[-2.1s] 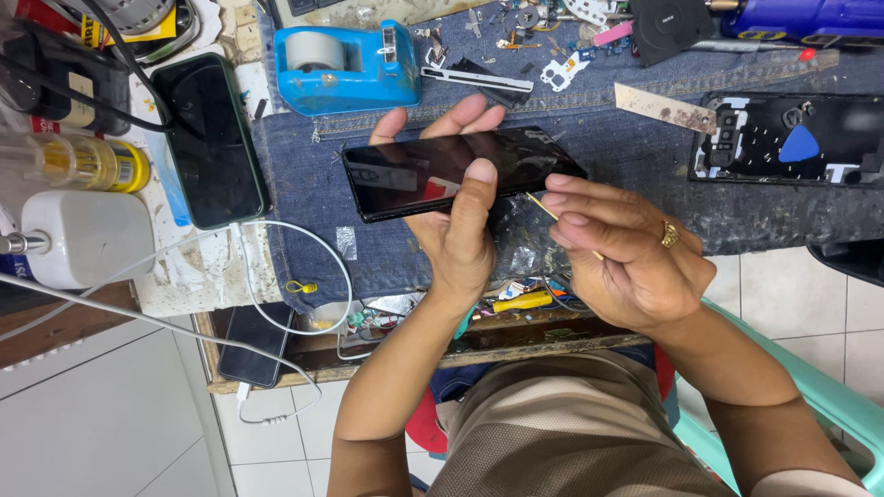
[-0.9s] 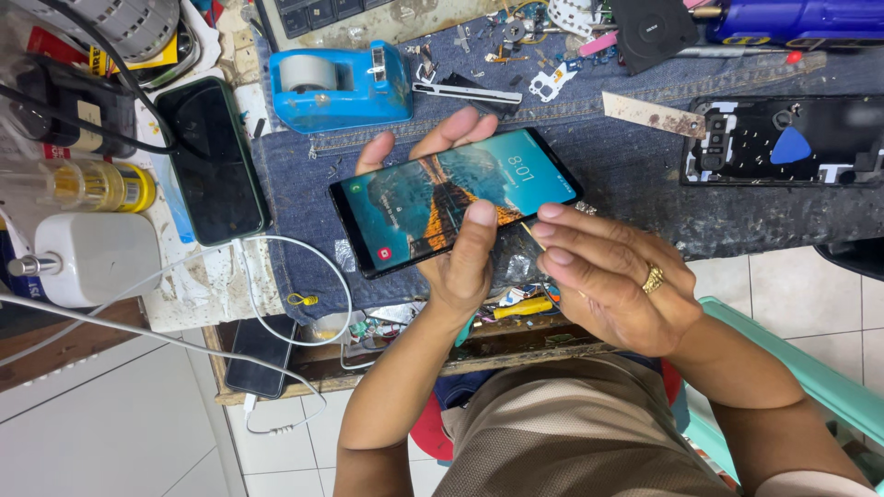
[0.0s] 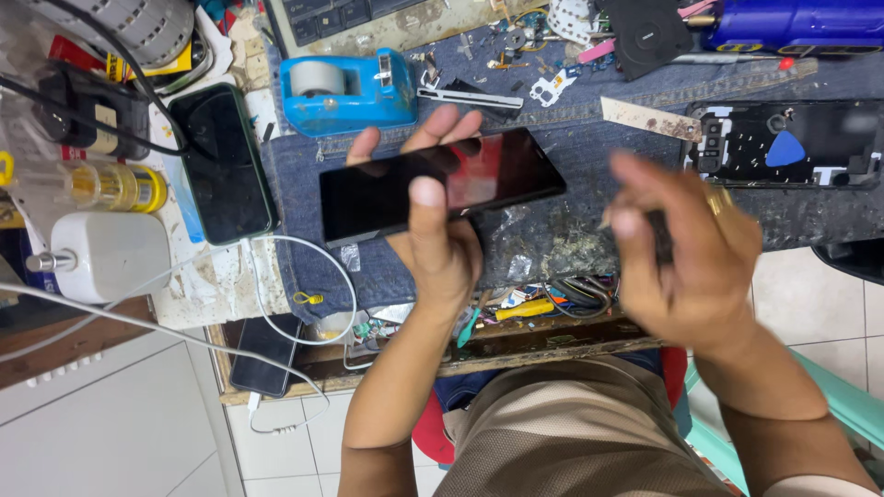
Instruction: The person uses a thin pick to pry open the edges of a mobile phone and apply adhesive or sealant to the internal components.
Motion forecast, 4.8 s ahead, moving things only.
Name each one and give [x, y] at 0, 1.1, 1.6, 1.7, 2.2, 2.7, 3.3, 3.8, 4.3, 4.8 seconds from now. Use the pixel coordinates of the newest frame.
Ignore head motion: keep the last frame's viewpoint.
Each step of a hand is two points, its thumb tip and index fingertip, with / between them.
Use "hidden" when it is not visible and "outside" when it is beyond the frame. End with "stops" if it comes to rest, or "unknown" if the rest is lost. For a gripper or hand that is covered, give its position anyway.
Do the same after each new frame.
black smartphone without back cover: [442, 185] [439, 263] [442, 233] [446, 232] [441, 229] [451, 228] stops
small clear plastic box: hidden hidden hidden hidden hidden [544, 211] [536, 239] [533, 235] [533, 229] [536, 228]
left hand: [425, 187]/[377, 130] [391, 250]/[336, 222] [391, 226]/[363, 208] [394, 223]/[370, 206] [378, 231]/[347, 211] [564, 261]/[522, 166] [544, 272]/[519, 200] [542, 279]/[497, 189] [548, 265]/[509, 213] [553, 262]/[501, 212]
right hand: [621, 205]/[626, 158] [521, 297]/[508, 274] unknown

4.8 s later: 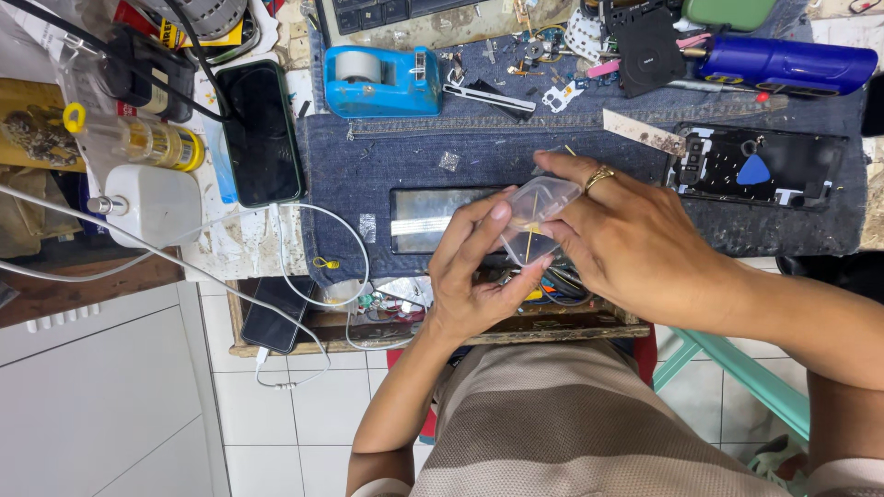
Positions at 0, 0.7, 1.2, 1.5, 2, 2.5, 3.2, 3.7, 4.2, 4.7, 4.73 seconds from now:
small clear plastic box: [535, 225] [517, 219] [337, 172] [336, 171] [337, 178] stops
wooden toothpick: hidden hidden [564, 193] [554, 220] [515, 262] [482, 298] [549, 319] [539, 327] [538, 330] [534, 338] [535, 337]
metal scissors: hidden hidden hidden hidden hidden [547, 299] [615, 341] [609, 351] [612, 354] [570, 311] [562, 304]
left hand: [548, 258]/[506, 204] [538, 254]/[487, 187] [369, 178]/[331, 184] [370, 184]/[330, 181] [520, 328]/[522, 315] [476, 312]/[475, 295] [547, 332]/[554, 318] [549, 341]/[552, 327] [548, 347]/[543, 336] [535, 333]/[540, 315] [534, 331]/[538, 308]
right hand: [555, 234]/[560, 217] [553, 231]/[555, 222] [584, 210]/[576, 197] [565, 244]/[565, 231] [531, 347]/[531, 332] [579, 309]/[563, 269] [616, 409]/[627, 340] [608, 398]/[631, 338] [609, 388]/[631, 348] [585, 347]/[595, 307] [581, 342]/[589, 301]

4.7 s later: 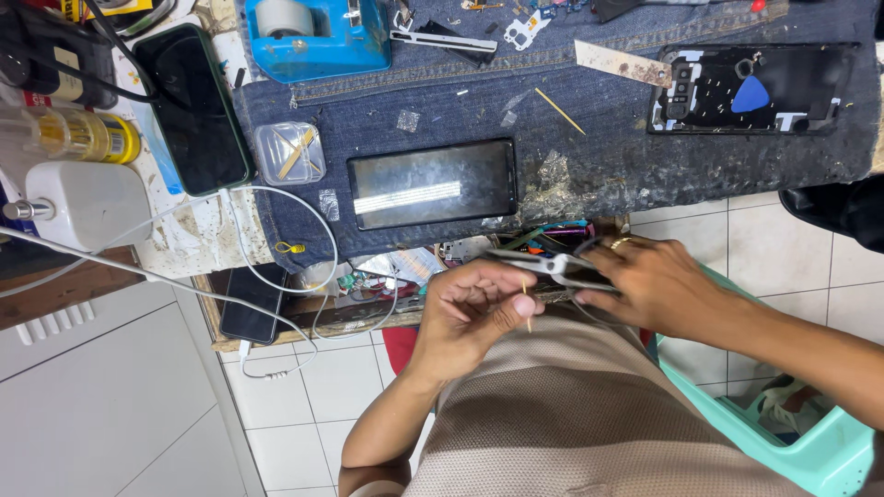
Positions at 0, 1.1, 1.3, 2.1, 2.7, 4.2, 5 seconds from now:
black smartphone without back cover: [432, 184] [441, 195] [458, 184] [489, 214] [500, 225] [511, 229] [514, 229]
wooden toothpick: [528, 308] [622, 206] [644, 198] [559, 254] [562, 272] [574, 279] [578, 277]
metal scissors: [558, 265] [525, 247] [525, 247] hidden hidden hidden hidden
left hand: [526, 302]/[529, 277] [437, 246]/[438, 134] [457, 237]/[420, 147] [558, 250]/[496, 188] [562, 273]/[499, 198] [576, 270]/[504, 206] [581, 270]/[507, 207]
right hand: [579, 303]/[587, 259] [622, 210]/[624, 189] [640, 202]/[649, 179] [551, 252]/[578, 241] [544, 267]/[578, 261] [565, 283]/[591, 269] [570, 281]/[598, 266]

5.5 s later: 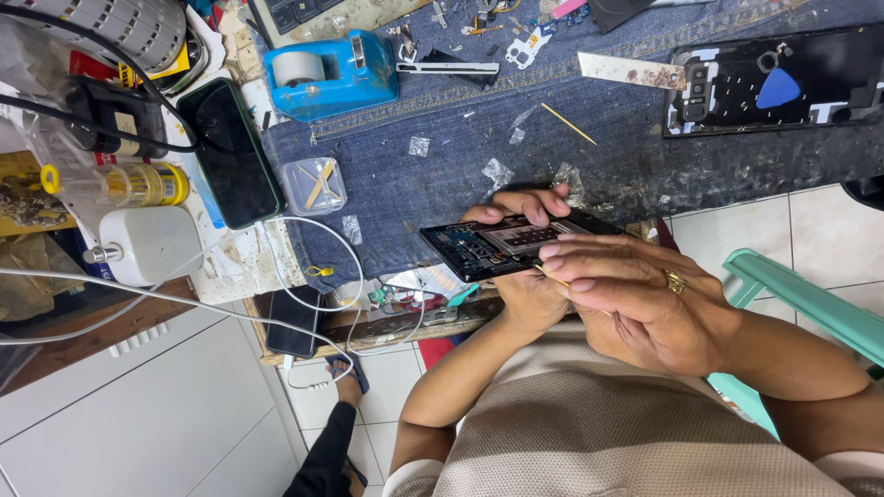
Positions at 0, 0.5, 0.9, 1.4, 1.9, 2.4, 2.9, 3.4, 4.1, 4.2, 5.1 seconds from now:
black smartphone without back cover: [514, 242] [518, 241] [518, 243] [504, 225] [506, 216] [508, 210] [509, 209] [504, 219] [506, 228] [506, 228] [439, 271]
wooden toothpick: [569, 286] [570, 287] [572, 290] [575, 263] [579, 252] [585, 245] [588, 242] [584, 251] [585, 267] [585, 268] [550, 180]
left hand: [574, 273]/[508, 219] [575, 276]/[508, 220] [579, 267]/[507, 218] [583, 257]/[508, 200] [589, 244]/[512, 199] [593, 236]/[512, 195] [592, 233]/[512, 193] [589, 251]/[506, 196] [585, 262]/[508, 201] [585, 259]/[509, 200] [476, 282]/[426, 244]
right hand: [568, 292]/[582, 278] [565, 309]/[583, 282] [572, 304]/[584, 283] [562, 254]/[590, 245] [564, 245]/[592, 235] [572, 234]/[601, 226] [573, 235]/[605, 222] [567, 252]/[597, 234] [563, 257]/[592, 252] [562, 257]/[590, 252] [566, 187]/[563, 173]

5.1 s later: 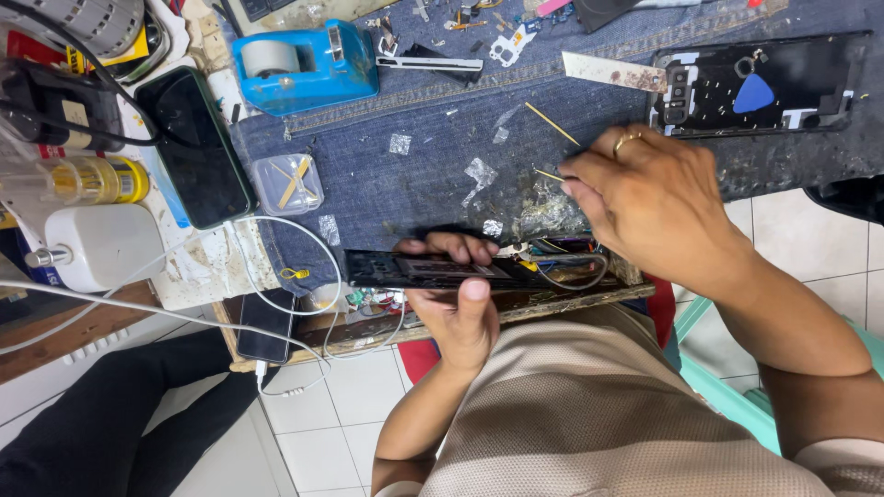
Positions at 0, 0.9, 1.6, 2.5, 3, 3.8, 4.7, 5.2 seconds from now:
black smartphone without back cover: [439, 271] [479, 257] [489, 248] [488, 255] [491, 255] [524, 242] stops
left hand: [480, 282]/[424, 241] [537, 272]/[462, 226] [557, 271]/[475, 222] [564, 275]/[480, 228] [566, 266]/[481, 229] [588, 272]/[515, 212] [593, 275]/[523, 214] [592, 276]/[527, 219]
right hand: [570, 184]/[568, 170] [539, 232]/[532, 220] [552, 260]/[560, 230] [543, 273]/[563, 253] [542, 274]/[557, 252] [563, 253]/[556, 192] [566, 229]/[564, 169] [567, 215]/[562, 164]

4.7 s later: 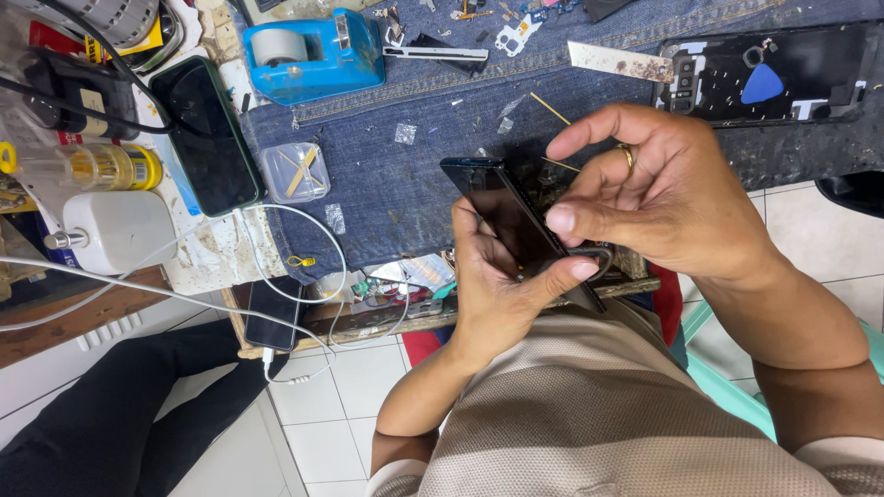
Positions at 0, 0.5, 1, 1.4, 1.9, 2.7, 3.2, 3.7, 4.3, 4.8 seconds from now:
black smartphone without back cover: [519, 229] [522, 232] [524, 238] [475, 221] [498, 185] [499, 154] [516, 183] [469, 158] [472, 162] [504, 178]
wooden toothpick: [564, 166] [564, 166] [564, 166] [563, 161] [629, 136] [623, 160] [623, 170] [597, 155] [624, 154] [624, 154]
flat metal blade: [620, 62] [620, 62] [620, 62] [620, 62] [620, 62] [620, 62] [620, 62] [620, 62] [607, 57] [549, 188]
left hand: [586, 263]/[517, 205] [585, 265]/[522, 210] [576, 271]/[528, 193] [533, 242]/[465, 198] [568, 206]/[477, 155] [537, 198]/[498, 110] [549, 225]/[525, 162] [515, 201]/[446, 116] [519, 199]/[471, 106] [530, 209]/[487, 117]
right hand: [558, 217]/[556, 158] [559, 203]/[555, 152] [558, 208]/[549, 164] [575, 172]/[578, 157] [612, 161]/[603, 134] [594, 169]/[613, 147] [585, 182]/[620, 163] [591, 173]/[584, 150] [617, 65]/[624, 51] [559, 197]/[571, 176]

